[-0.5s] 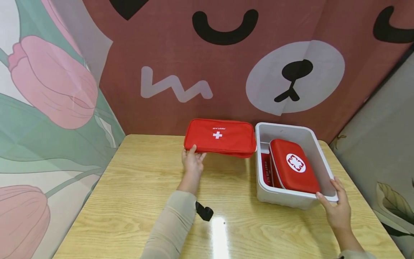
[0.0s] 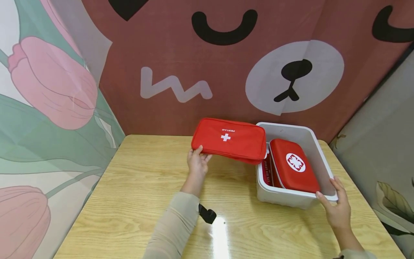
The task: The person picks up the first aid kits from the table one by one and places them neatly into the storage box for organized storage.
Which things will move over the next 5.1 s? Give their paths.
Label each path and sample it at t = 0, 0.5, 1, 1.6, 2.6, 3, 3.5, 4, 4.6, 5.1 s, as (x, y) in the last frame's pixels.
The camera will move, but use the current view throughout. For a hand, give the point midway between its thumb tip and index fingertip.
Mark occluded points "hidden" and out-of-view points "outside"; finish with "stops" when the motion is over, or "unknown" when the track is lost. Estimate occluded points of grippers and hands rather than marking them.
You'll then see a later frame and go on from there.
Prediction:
red first aid pouch with white cross: (229, 140) (237, 142) (244, 144) (250, 145) (257, 146) (264, 147) (266, 149) (272, 152) (277, 153) (278, 153)
left hand: (201, 144) (209, 145) (214, 145) (219, 142) (228, 134) (231, 137) (237, 138) (244, 140) (250, 140) (251, 139)

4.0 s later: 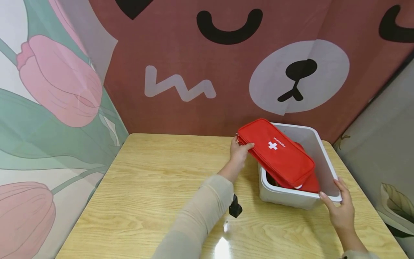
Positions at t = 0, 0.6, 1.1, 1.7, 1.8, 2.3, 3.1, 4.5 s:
red first aid pouch with white cross: (276, 152) (281, 153) (282, 153) (286, 153) (286, 153) (286, 152) (296, 154) (297, 154)
left hand: (248, 139) (254, 140) (254, 139) (262, 142) (261, 141) (261, 138) (274, 143) (278, 150)

